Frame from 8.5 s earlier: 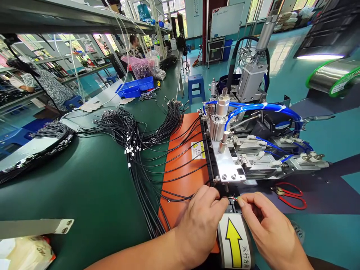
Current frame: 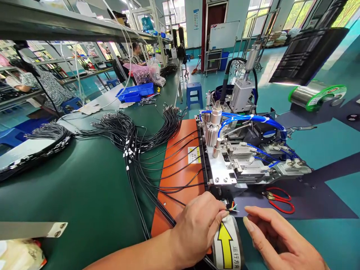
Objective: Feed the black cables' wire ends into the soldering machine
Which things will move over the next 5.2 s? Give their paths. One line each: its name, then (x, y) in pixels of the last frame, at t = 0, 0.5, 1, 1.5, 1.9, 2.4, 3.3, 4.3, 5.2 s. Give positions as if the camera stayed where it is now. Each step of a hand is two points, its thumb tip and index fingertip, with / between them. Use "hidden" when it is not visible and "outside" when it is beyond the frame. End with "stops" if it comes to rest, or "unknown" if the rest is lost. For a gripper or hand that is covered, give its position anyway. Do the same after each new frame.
left hand: (224, 214)/(226, 217) (224, 218)/(229, 219) (218, 214)/(222, 225) (218, 214)/(221, 225) (219, 216)/(221, 227) (217, 214)/(220, 226) (219, 224)/(224, 229) (221, 221)/(222, 226) (220, 219)/(223, 225)
right hand: (247, 225)/(244, 211) (247, 223)/(243, 212) (244, 224)/(236, 208) (236, 222)/(230, 209) (236, 225)/(230, 215) (228, 224)/(223, 220) (232, 213)/(237, 228) (232, 215)/(226, 217) (236, 221)/(232, 229)

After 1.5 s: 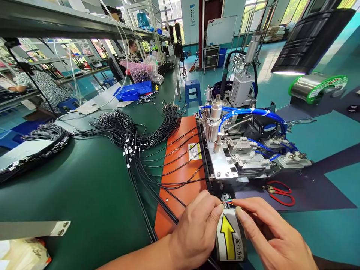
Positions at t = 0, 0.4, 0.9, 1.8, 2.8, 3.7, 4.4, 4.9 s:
left hand: (221, 207)/(223, 218) (221, 210)/(223, 220) (219, 207)/(222, 219) (221, 217)/(226, 222) (223, 214)/(224, 219) stops
right hand: (238, 214)/(232, 202) (238, 217)/(232, 208) (230, 216)/(225, 213) (234, 206)/(239, 220) (234, 208)/(228, 210) (239, 213)/(234, 221) (236, 209)/(229, 212) (234, 207)/(230, 210)

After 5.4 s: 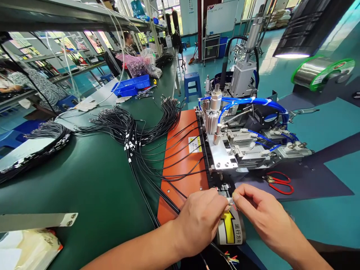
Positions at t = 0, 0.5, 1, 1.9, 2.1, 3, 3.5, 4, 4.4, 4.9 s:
left hand: (225, 209)/(225, 214) (222, 201)/(223, 207) (222, 201)/(223, 207) (217, 199)/(223, 197) (216, 197)/(222, 196) (216, 198)/(222, 197) (216, 199)/(223, 200) (215, 198)/(223, 199) (215, 197)/(222, 197) (215, 197)/(222, 196)
right hand: (230, 192)/(236, 208) (236, 201)/(232, 202) (235, 200)/(229, 198) (235, 190)/(229, 194) (236, 189)/(231, 195) (238, 186)/(239, 201) (234, 187)/(235, 202) (235, 186)/(235, 199) (237, 188)/(237, 203) (235, 192)/(237, 207)

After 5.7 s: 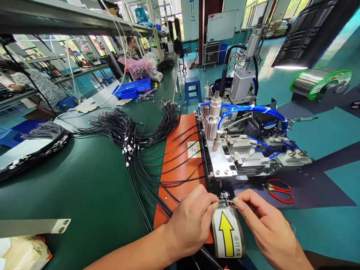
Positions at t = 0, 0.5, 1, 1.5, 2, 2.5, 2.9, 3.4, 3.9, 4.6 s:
right hand: (235, 202)/(233, 210) (235, 199)/(233, 209) (231, 192)/(230, 198) (231, 192)/(230, 197) (231, 191)/(229, 196) (231, 193)/(230, 198) (233, 192)/(230, 195) (233, 197)/(231, 202) (233, 195)/(232, 202) (232, 196)/(228, 193)

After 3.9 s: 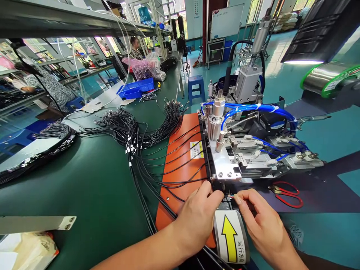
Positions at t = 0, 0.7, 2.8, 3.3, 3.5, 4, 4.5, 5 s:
black cable with coloured wire ends: hidden hidden hidden (169, 211) (183, 202) (176, 204) (175, 207) (175, 207)
left hand: (212, 203)/(220, 205) (214, 204)/(220, 207) (208, 207)/(215, 201) (223, 225)/(229, 217) (233, 233)/(235, 223) (225, 215)/(227, 219) (223, 211)/(224, 220) (225, 214)/(224, 223)
right hand: (237, 198)/(236, 205) (235, 200)/(232, 195) (243, 217)/(242, 216) unknown

